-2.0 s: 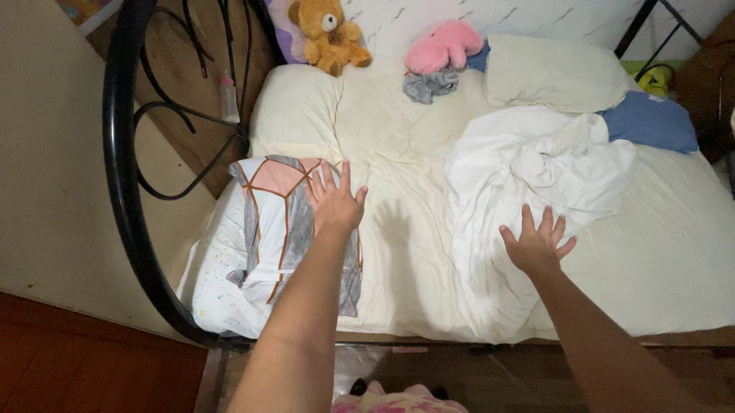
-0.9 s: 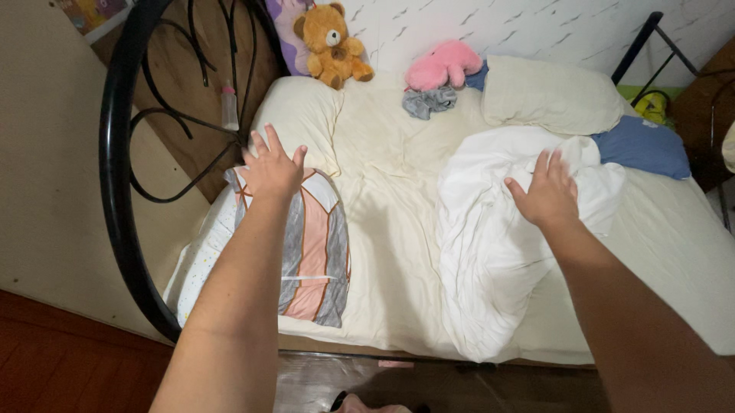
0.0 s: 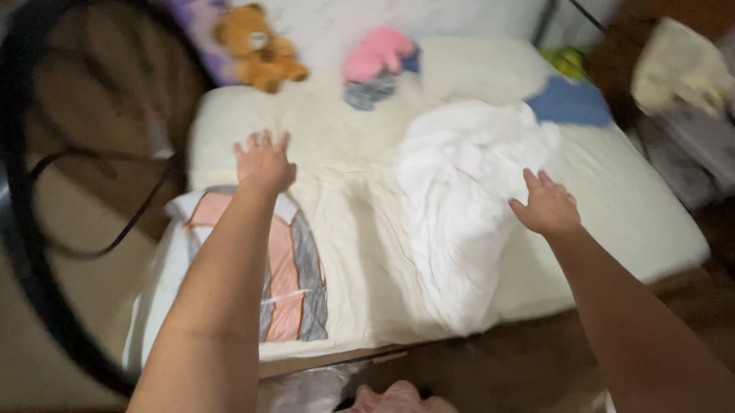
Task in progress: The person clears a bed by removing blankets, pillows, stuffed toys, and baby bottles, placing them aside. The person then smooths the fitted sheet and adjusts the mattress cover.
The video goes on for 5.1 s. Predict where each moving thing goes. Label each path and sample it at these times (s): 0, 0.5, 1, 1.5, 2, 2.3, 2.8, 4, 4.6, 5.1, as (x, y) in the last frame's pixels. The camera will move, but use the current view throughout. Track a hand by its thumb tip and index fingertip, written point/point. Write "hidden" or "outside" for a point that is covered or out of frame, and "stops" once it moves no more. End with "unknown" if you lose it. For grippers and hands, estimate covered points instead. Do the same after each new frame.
pink and gray patterned pillow: (276, 264) (276, 264) (276, 264) (276, 264) (276, 264) (276, 264) (276, 264) (276, 264) (276, 264) (193, 222)
left hand: (293, 168)/(286, 131) (462, 175)/(473, 128) (716, 328)/outside unknown
right hand: (511, 204)/(528, 170) outside unknown

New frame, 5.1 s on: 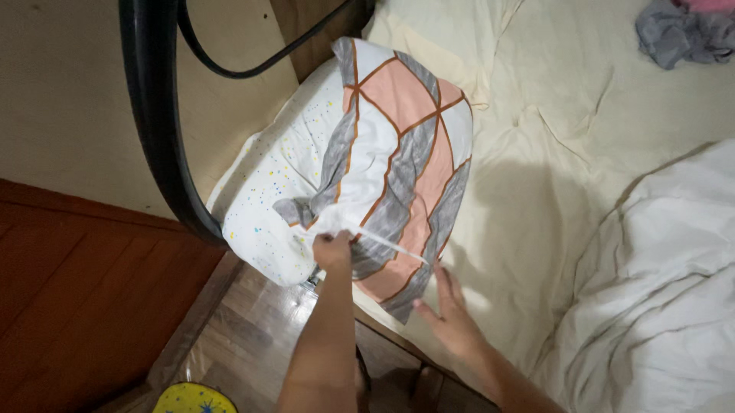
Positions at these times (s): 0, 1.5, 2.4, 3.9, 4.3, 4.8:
pink and gray patterned pillow: (390, 174) outside (183, 310) (230, 274) stops
white speckled pillow: (281, 184) (281, 184) (281, 184) (296, 284) (228, 363) (208, 366)
left hand: (348, 229)/(332, 233) outside (124, 311)/(118, 297) (207, 339)/(178, 326) outside outside
right hand: (416, 301)/(438, 261) outside (261, 299)/(254, 279) (410, 253)/(411, 265) (359, 243)/(347, 249) (145, 403)/(138, 357)

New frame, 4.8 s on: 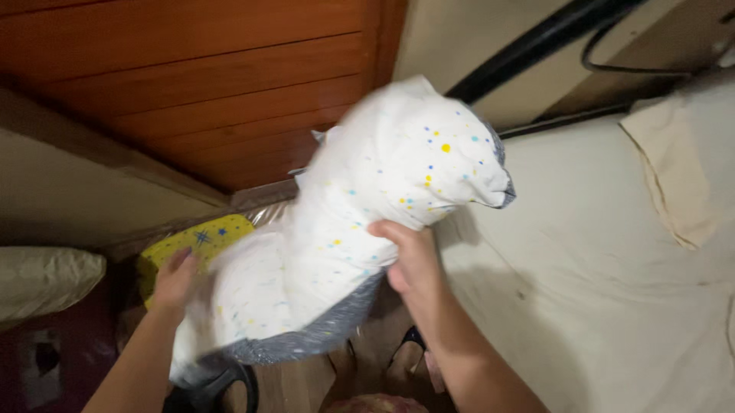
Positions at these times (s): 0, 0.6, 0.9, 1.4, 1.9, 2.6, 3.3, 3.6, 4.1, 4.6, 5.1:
white speckled pillow: (339, 235) (287, 175) (327, 172) stops
cream pillow with yellowish hem: (689, 149) (689, 149) (689, 149) (689, 149) (689, 149) (689, 149) outside outside (650, 232) (564, 237) (411, 244)
left hand: (195, 254)/(189, 246) (221, 178)/(191, 140) (335, 219)/(314, 180) (480, 217)/(479, 166) (661, 231)/(667, 194) (623, 201)/(614, 181) (689, 235)/(720, 187) (702, 239)/(707, 224) (568, 194)/(565, 193) (581, 257)/(615, 212) (474, 298)/(482, 260)
right hand: (373, 229)/(377, 194) (281, 248)/(292, 209) (393, 263)/(402, 242) (511, 256)/(526, 243) (653, 278)/(661, 278) (659, 228)/(685, 256) (728, 229)/(720, 224) (696, 256)/(705, 245) (676, 300)/(683, 269) (614, 254)/(620, 256) (682, 394)/(685, 316)

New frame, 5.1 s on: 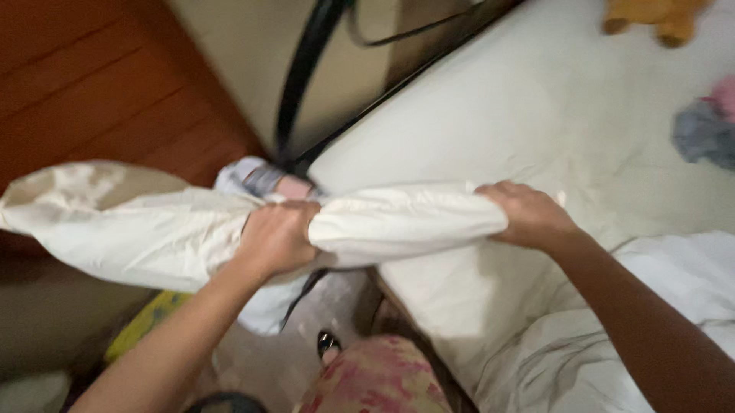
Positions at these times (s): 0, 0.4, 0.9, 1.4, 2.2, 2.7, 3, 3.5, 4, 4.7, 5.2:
cream pillow with yellowish hem: (270, 229) (214, 304) (295, 296) (305, 291) (358, 301) stops
white blanket: (626, 333) (626, 333) (626, 333) (626, 333) (626, 333) (626, 333) (626, 333) (626, 333) (626, 333) (644, 324) (684, 338)
left hand: (321, 245)/(317, 218) (237, 319)/(219, 255) (258, 314)/(260, 305) (244, 303)/(239, 296) (454, 328)/(454, 292) outside outside outside outside outside outside
right hand: (490, 244)/(474, 194) (305, 260)/(296, 233) (336, 281)/(321, 209) (383, 247)/(386, 241) (523, 403)/(563, 374) outside outside outside outside (681, 356)/(693, 335) (724, 395)/(724, 393)

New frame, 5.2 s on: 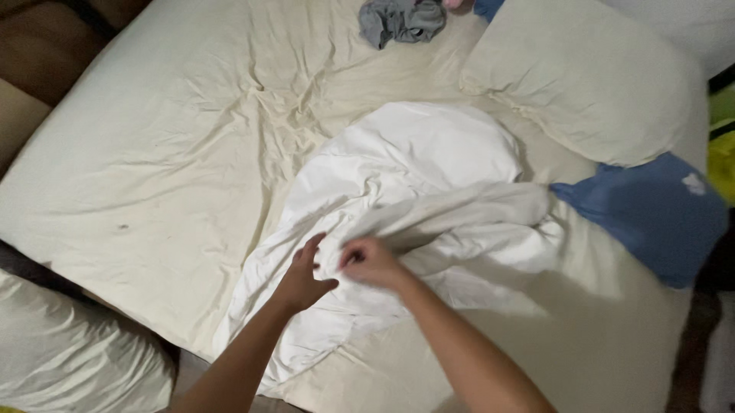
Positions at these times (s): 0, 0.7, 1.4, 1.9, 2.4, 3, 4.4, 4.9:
white blanket: (396, 224) (341, 248) (253, 286) (69, 331) outside (0, 318) stops
left hand: (337, 279)/(326, 236) (106, 363)/(129, 317) (117, 390)/(110, 344) outside unknown
right hand: (346, 271)/(344, 268) (360, 267)/(362, 240) outside/(58, 343) outside/(110, 332) outside outside outside outside

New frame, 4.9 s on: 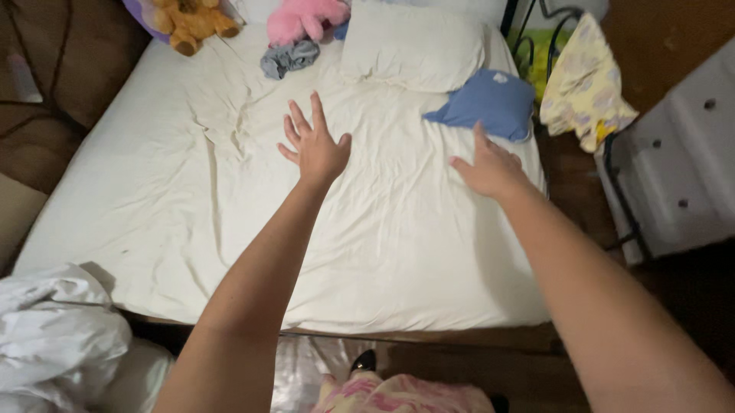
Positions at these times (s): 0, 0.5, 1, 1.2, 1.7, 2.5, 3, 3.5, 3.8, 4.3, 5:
blue paw-print pillow: (488, 106) (488, 106) (488, 106) (488, 106) (488, 106) (488, 106) (488, 106) (488, 106) (489, 111) (455, 117) (402, 126)
plain cream pillow: (413, 46) (413, 46) (413, 46) (413, 46) (413, 46) (413, 46) (413, 46) (413, 46) (413, 46) (413, 46) (405, 64)
left hand: (350, 140)/(313, 93) (429, 190)/(390, 154) (457, 180)/(430, 149) (486, 166)/(457, 132) (591, 154)/(568, 134) (529, 90)/(504, 72) (504, 69)/(482, 58) (486, 110)/(468, 117) (498, 121)/(472, 139) (453, 106)/(436, 122) (480, 77)/(471, 91)
right hand: (450, 160)/(477, 126) (547, 170)/(553, 124) (579, 159)/(574, 119) (602, 137)/(596, 89) (676, 115)/(660, 79) (603, 51)/(581, 20) (555, 19)/(536, 6) (512, 53)/(492, 41) (491, 77)/(478, 68) (473, 65)/(475, 61) (466, 56)/(465, 67)

